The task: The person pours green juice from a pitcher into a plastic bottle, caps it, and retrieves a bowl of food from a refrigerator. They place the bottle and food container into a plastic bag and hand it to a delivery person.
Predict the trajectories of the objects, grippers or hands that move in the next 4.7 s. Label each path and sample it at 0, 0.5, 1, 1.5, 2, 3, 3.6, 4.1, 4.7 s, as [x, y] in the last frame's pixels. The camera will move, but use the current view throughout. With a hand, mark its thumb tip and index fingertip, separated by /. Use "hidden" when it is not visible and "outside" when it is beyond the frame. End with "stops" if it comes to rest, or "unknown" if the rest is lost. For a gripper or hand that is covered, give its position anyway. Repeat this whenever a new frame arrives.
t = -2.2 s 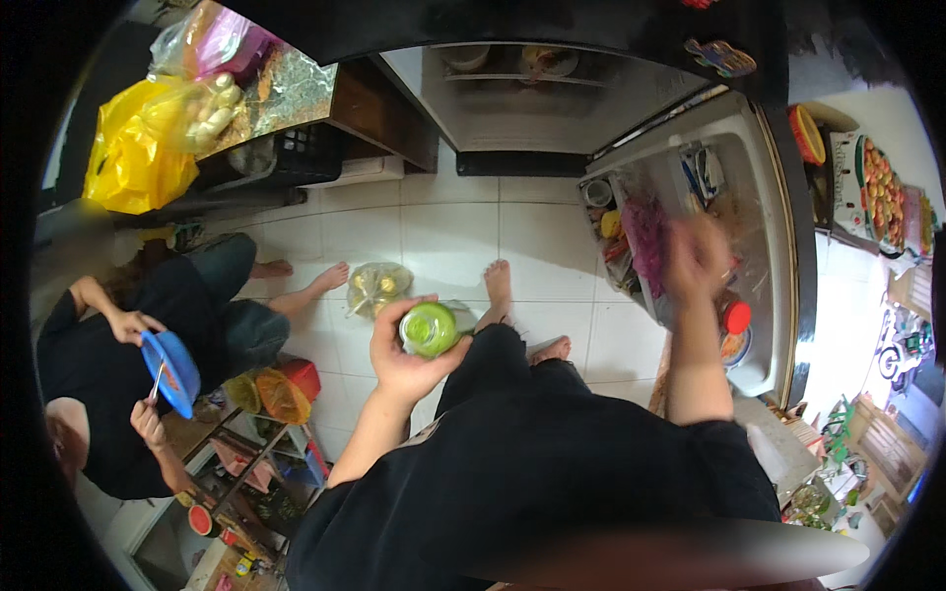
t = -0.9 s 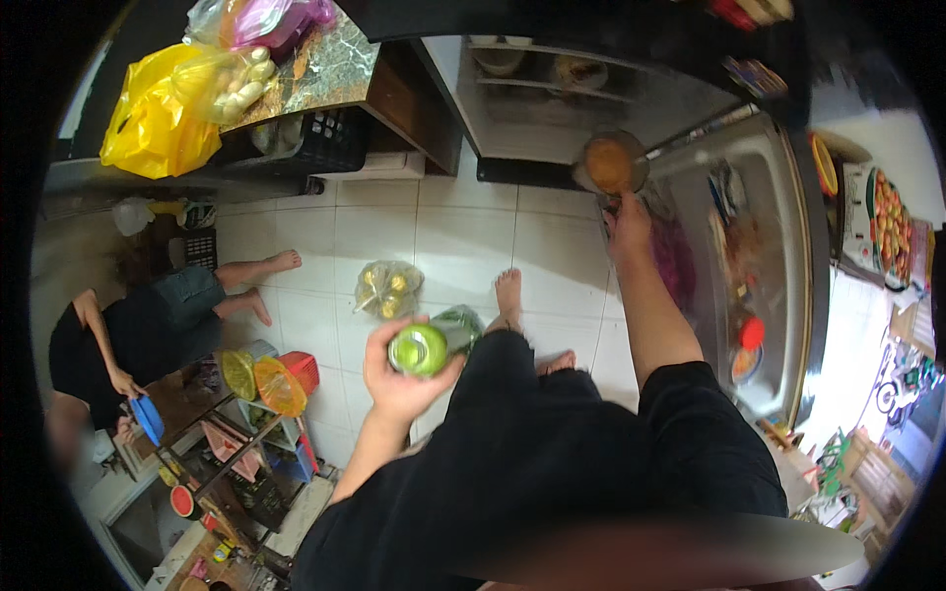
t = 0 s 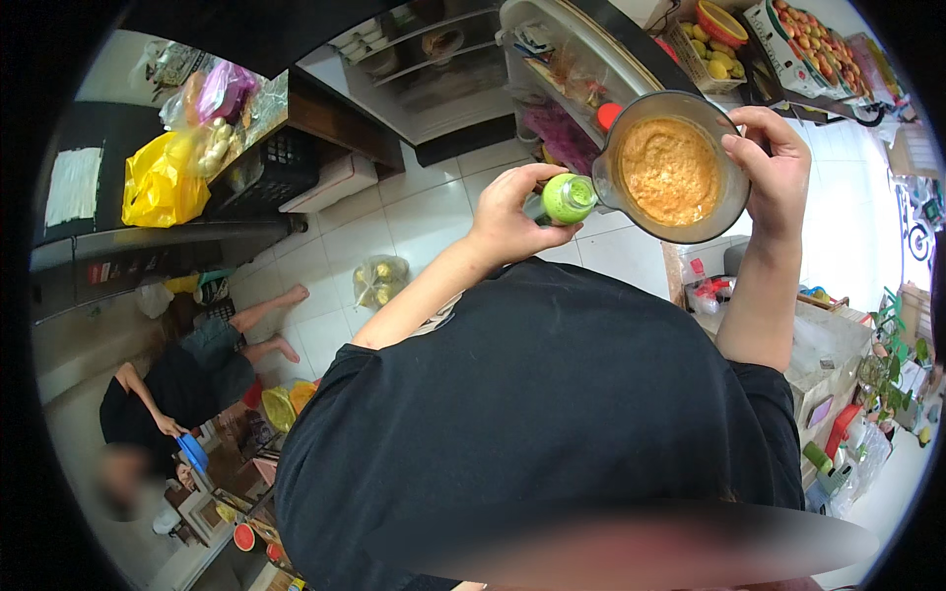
green juice bottle: [565, 199] [577, 212] [575, 207] [580, 206] [584, 210] [826, 404] [831, 399] [822, 416] [804, 437]
pitcher of orange juice: [674, 167] [680, 184] [683, 173] [688, 174] [689, 185] [704, 500] [677, 516] [773, 500] [816, 488]
left hand: [575, 223]/[564, 174] [581, 235]/[577, 187] [581, 232]/[573, 183] [588, 230]/[580, 179] [591, 235]/[584, 182] [817, 420]/[837, 393] [820, 412]/[837, 393] [812, 422]/[830, 413] [794, 439]/[814, 435]
right hand: [730, 139]/[728, 125] [733, 150]/[733, 130] [738, 136]/[737, 119] [746, 133]/[745, 116] [750, 153]/[751, 135] [697, 525]/[699, 527] [667, 545]/[666, 545] [772, 529]/[772, 530] [825, 509]/[828, 510]

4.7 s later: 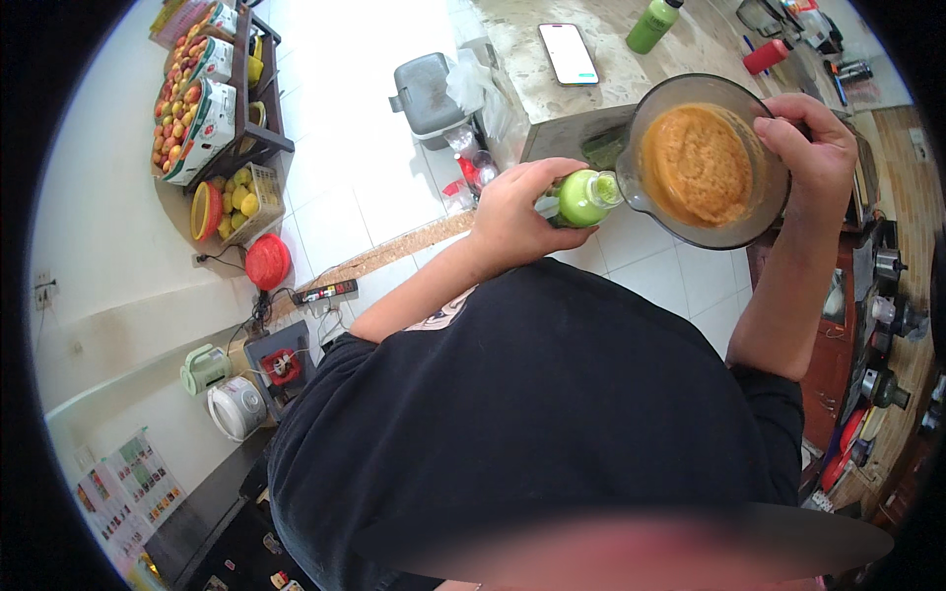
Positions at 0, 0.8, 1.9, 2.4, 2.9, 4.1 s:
green juice bottle: [584, 198] [596, 217] [406, 522] [423, 573] [448, 578] [425, 579]
pitcher of orange juice: [701, 161] [715, 182] [515, 257] [376, 451] [299, 446] hidden
left hand: [587, 226]/[581, 168] [603, 244]/[598, 188] [423, 511]/[389, 522] [424, 563]/[413, 577] [445, 568]/[448, 584] [421, 568]/[415, 582]
right hand: [761, 119]/[764, 102] [776, 144]/[776, 127] [536, 238]/[517, 220] [378, 446]/[371, 437] [314, 445]/[305, 439] [361, 490]/[347, 488]

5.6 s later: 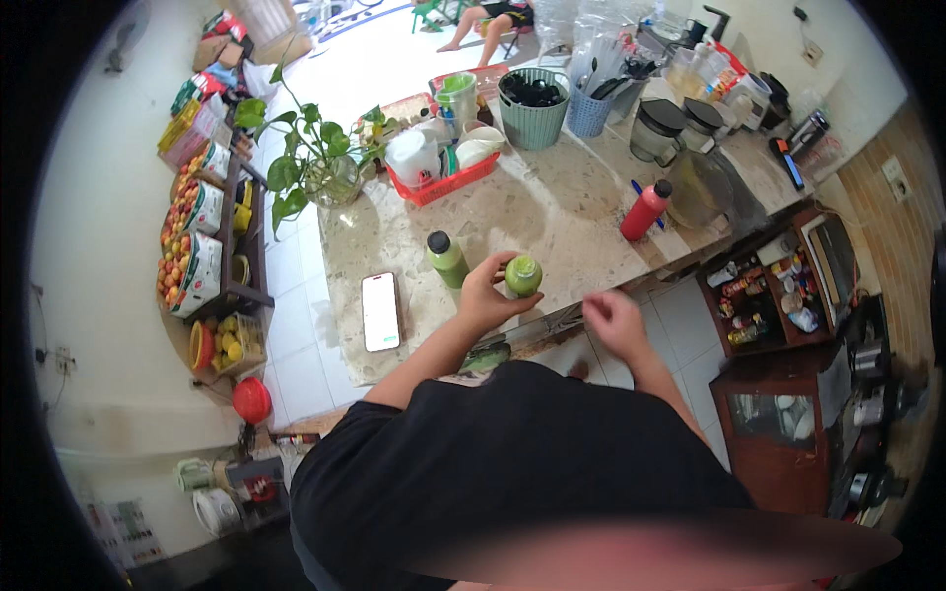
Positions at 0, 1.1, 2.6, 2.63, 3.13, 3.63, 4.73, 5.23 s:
green juice bottle: [522, 275] [533, 256] [527, 247] [526, 255] [499, 215] stops
black bottle cap: hidden [560, 174] [529, 235] [532, 233] [498, 186] hidden [500, 184] [500, 184]
counter drawer: hidden hidden [473, 357] [473, 357] [474, 353] [479, 362] [495, 402] [495, 402]
clear plastic bag with label: hidden hidden hidden hidden hidden hidden [455, 462] [441, 392]
left hand: [539, 296]/[518, 256] [565, 268]/[517, 224] [544, 250]/[516, 242] [545, 260]/[515, 248] [475, 372]/[475, 351] [501, 374]/[496, 371] [470, 486]/[457, 474] [449, 393]/[430, 390]
right hand: [586, 307]/[587, 297] [549, 178]/[550, 159] [514, 234]/[527, 225] [514, 234]/[527, 226] [503, 206]/[512, 163] [596, 438]/[601, 426] [477, 346]/[493, 334] [547, 448]/[542, 428]

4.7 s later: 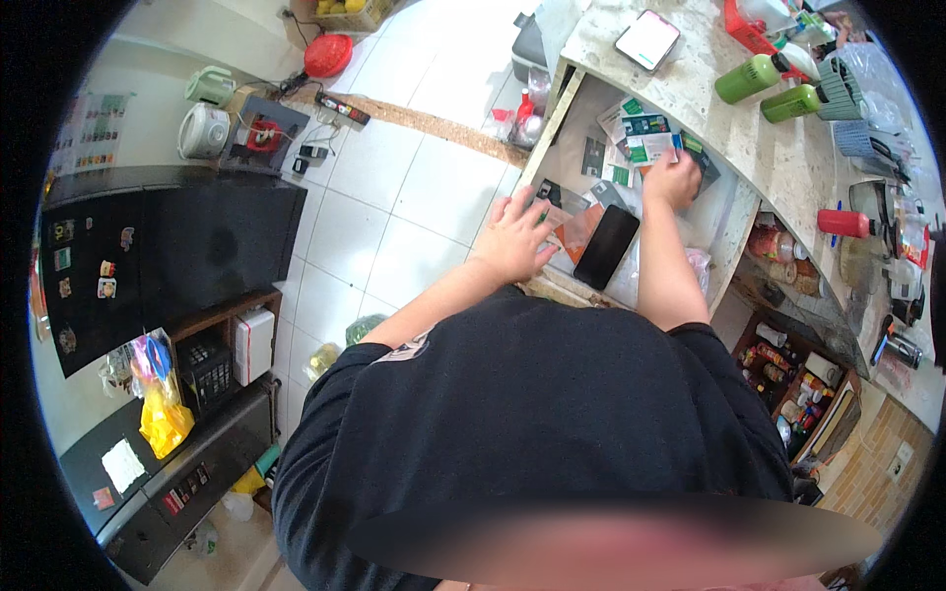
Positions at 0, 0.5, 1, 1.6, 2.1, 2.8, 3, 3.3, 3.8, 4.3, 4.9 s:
counter drawer: [636, 207] [636, 207] [636, 207] [636, 207] [669, 157] [666, 147] stops
clear plastic bag with label: [562, 214] [594, 149] [622, 120] [571, 54] [694, 123] [812, 214] [810, 206] [830, 175] [758, 170] [782, 173] [782, 173]
blue pen: [837, 211] [837, 211] [837, 211] [837, 211] [837, 211] [837, 211] [837, 211] [837, 211] [825, 215] [811, 239] [823, 189]
blue pen cap: hidden hidden hidden hidden hidden hidden hidden hidden [831, 200] [796, 219] [756, 174]
left hand: [551, 251]/[548, 229] [604, 157]/[582, 139] [628, 157]/[632, 127] [501, 75]/[505, 12] [632, 105]/[634, 27] [806, 196]/[807, 187] [799, 192]/[804, 185] [814, 129]/[806, 110] [754, 116]/[739, 103] [783, 218]/[810, 198] [755, 182]/[742, 173]
right hand: [665, 149]/[680, 157] [644, 285]/[661, 262] [647, 295]/[666, 287] [659, 278]/[677, 266] [759, 202]/[779, 200] [791, 39]/[790, 31] [803, 27]/[800, 18] [872, 216]/[873, 213] [817, 234]/[818, 237] [814, 267]/[817, 262] [818, 179]/[817, 176]

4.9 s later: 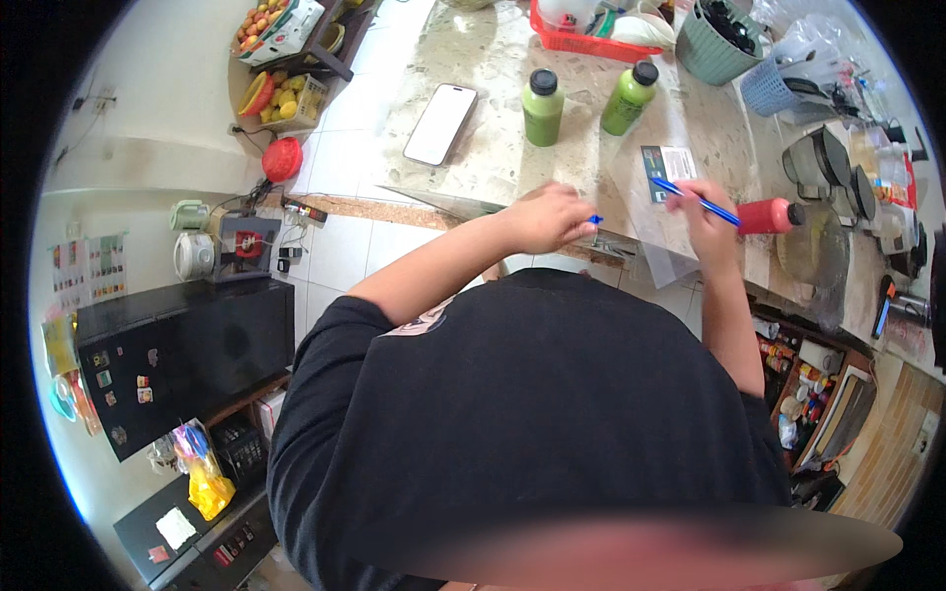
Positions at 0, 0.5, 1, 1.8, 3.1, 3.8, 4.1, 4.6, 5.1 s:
clear plastic bag with label: [665, 189] [665, 189] [665, 189] [665, 189] [673, 183] [569, 247] [536, 268] [493, 253] [497, 244]
blue pen: [698, 201] [677, 174] [679, 172] [698, 174] [705, 26] hidden hidden hidden hidden
left hand: [591, 232]/[576, 225] [607, 225]/[605, 210] unknown
right hand: [684, 192]/[683, 188] [658, 167]/[662, 169] [661, 163]/[664, 166] [679, 159]/[683, 166] [677, 10]/[706, 14] [598, 240]/[600, 229] [561, 247]/[562, 239] [531, 268]/[540, 253] [526, 212]/[529, 201]

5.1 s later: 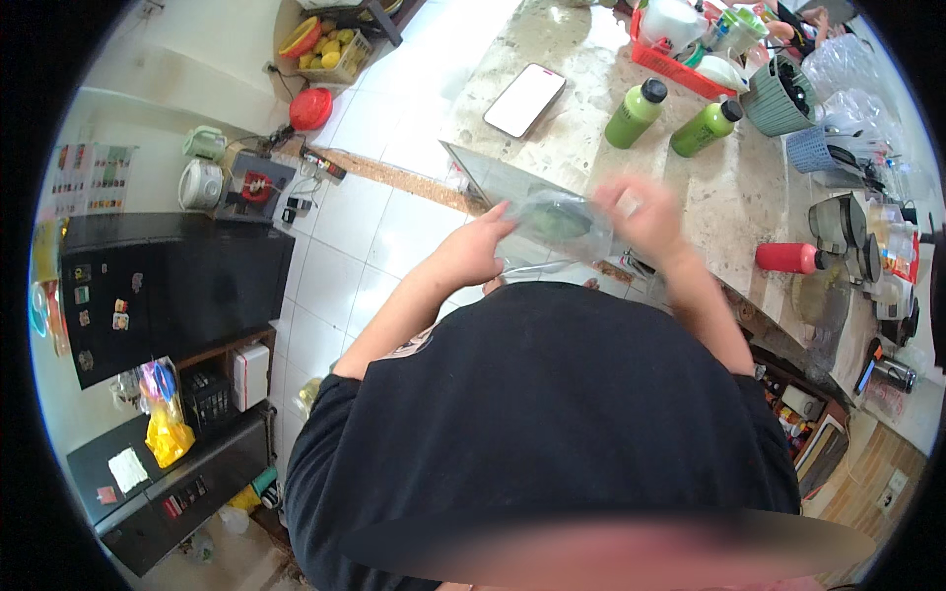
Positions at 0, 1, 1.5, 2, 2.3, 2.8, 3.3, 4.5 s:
green juice bottle: [704, 129] [704, 129] [704, 129] [736, 74] [719, 100] [690, 140] [696, 145] [668, 145]
green juice bottle: [634, 115] [662, 124] [679, 143] [682, 148] [641, 154] [651, 138] [661, 136] [644, 137]
red juice bottle: [789, 259] [789, 259] [789, 259] [789, 259] [789, 259] [783, 256] [679, 102] [597, 149]
black bottle cap: [730, 109] hidden hidden [811, 58] [770, 83] [696, 130] [699, 132] [669, 123]
clear plastic bag with label: [553, 229] [657, 106] [672, 121] [687, 136] [670, 133] [675, 129] [672, 137] [649, 132]
left hand: [497, 259]/[512, 227] [621, 85]/[629, 30] [626, 104]/[632, 65] [638, 96]/[629, 43] [638, 92]/[620, 33] [625, 110]/[641, 97] [611, 121]/[610, 53] [592, 134]/[569, 61]
right hand: [604, 202]/[607, 193] [685, 114]/[691, 94] [737, 80]/[740, 84] [793, 43]/[790, 38] [643, 115]/[647, 106] [808, 236]/[818, 241] [701, 72]/[705, 62] [880, 134]/[876, 140]

